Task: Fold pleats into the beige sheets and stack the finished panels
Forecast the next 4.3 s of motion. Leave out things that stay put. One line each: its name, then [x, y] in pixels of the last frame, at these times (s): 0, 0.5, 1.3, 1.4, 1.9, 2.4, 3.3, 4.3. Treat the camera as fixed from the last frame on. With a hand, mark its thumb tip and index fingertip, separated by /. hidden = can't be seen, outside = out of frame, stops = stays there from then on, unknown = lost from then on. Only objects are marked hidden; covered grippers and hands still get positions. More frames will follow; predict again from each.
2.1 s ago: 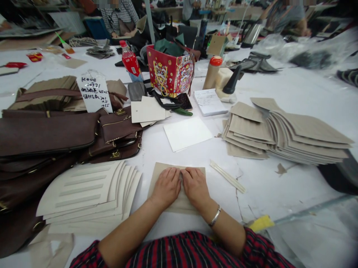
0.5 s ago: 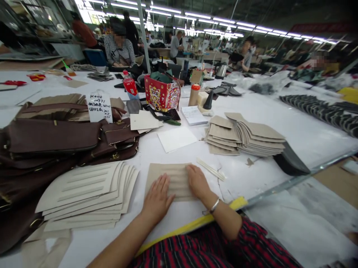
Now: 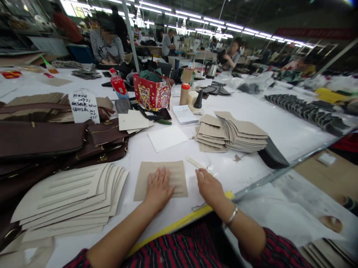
cream creasing stick: [198, 165] [191, 155] [178, 153] [187, 171] [179, 167] [183, 176] [179, 186] [165, 170]
left hand: [176, 186]/[172, 172] [169, 208]/[175, 191] [170, 204]/[176, 191] [169, 204]/[176, 191] [169, 203]/[168, 182] [169, 204]/[167, 182] [166, 206]/[160, 179] [164, 209]/[155, 177]
right hand: [199, 182]/[195, 174] [185, 158]/[185, 159] [176, 159]/[176, 163] [180, 172]/[181, 177] [174, 168]/[175, 171] [174, 173]/[175, 175] [168, 176]/[169, 179] [158, 172]/[159, 174]

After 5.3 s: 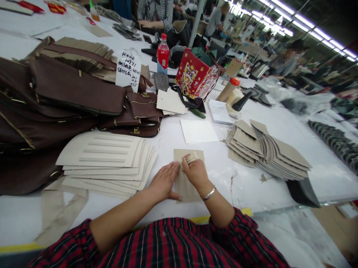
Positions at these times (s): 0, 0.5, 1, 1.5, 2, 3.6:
beige sheet: [189, 175] [188, 175] [191, 180] [193, 182] [194, 176] hidden
cream creasing stick: [190, 159] [184, 154] [192, 190] [182, 151] [203, 154] [224, 173]
left hand: [178, 199]/[178, 164] [177, 200]/[173, 188] [170, 165]/[177, 160] [188, 200]/[190, 181] [193, 198]/[196, 181] [135, 178]/[128, 153]
right hand: [184, 163]/[182, 168] [179, 154]/[178, 161] [183, 189]/[182, 197] [178, 158]/[176, 158] [203, 160]/[205, 157] [233, 144]/[232, 135]

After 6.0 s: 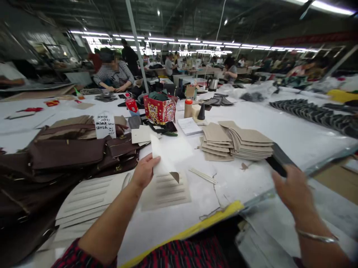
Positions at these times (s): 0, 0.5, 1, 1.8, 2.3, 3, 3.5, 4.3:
beige sheet: [163, 159] [158, 181] [166, 177] [174, 182] [167, 184] [168, 186] stops
left hand: [162, 158]/[164, 154] [135, 182]/[154, 179] [152, 188]/[151, 186] [162, 182]/[162, 168] [157, 187]/[155, 182] [154, 188]/[152, 181] [155, 188]/[152, 183] unknown
right hand: [254, 171]/[249, 164] [170, 171]/[166, 165] [186, 186]/[189, 191] [177, 147]/[174, 154] [188, 186]/[184, 190] [188, 191]/[193, 193] stops

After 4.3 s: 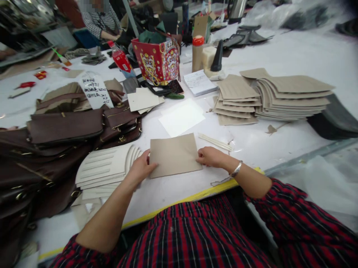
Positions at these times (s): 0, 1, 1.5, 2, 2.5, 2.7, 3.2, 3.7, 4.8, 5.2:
right hand: [197, 161]/[202, 162] [198, 160]/[201, 160] [197, 149]/[198, 151] [196, 154]/[200, 154] [198, 153]/[200, 153] [198, 152]/[199, 152] [195, 144]/[196, 144] [196, 139]/[195, 141] [206, 174]/[196, 167] [196, 178]/[186, 173]

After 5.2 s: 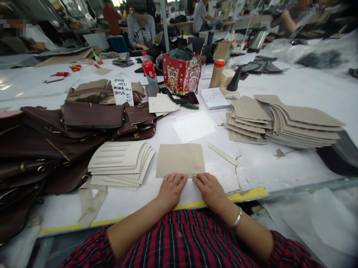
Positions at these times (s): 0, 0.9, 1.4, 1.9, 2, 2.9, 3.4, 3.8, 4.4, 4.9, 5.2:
left hand: [180, 187]/[188, 178] [179, 173]/[178, 170] [184, 170]/[177, 165] [184, 166]/[180, 158] [180, 164]/[172, 159] [178, 160]/[176, 151] [183, 157]/[185, 150] [182, 155]/[179, 146] [188, 158]/[185, 146] [185, 155]/[182, 146] [175, 153]/[173, 146]
right hand: [201, 185]/[193, 179] [196, 174]/[192, 170] [190, 169]/[190, 165] [189, 165]/[187, 158] [189, 164]/[190, 160] [190, 158]/[186, 153] [190, 153]/[186, 148] [190, 154]/[187, 148] [202, 150]/[198, 149] [201, 171]/[195, 165] [183, 157]/[182, 148]

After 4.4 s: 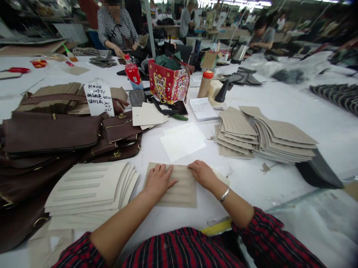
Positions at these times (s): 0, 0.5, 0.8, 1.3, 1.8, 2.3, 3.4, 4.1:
cream creasing stick: [222, 177] [222, 177] [222, 177] [222, 177] [222, 177] [222, 177] [207, 179] [195, 167]
beige sheet: [172, 185] [169, 186] [169, 186] [167, 185] [168, 187] [170, 183] [175, 202] [173, 198]
left hand: [176, 180]/[173, 166] [174, 178]/[169, 166] [162, 175]/[160, 166] [163, 177]/[160, 166] [157, 217]/[155, 200] [171, 187]/[167, 173] [185, 235]/[190, 212] [186, 230]/[188, 204]
right hand: [191, 170]/[187, 168] [192, 198]/[184, 190] [171, 180]/[169, 169] [174, 181]/[175, 168] [173, 183]/[175, 169] [189, 179]/[183, 169] [215, 188]/[215, 180] [190, 175]/[189, 175]

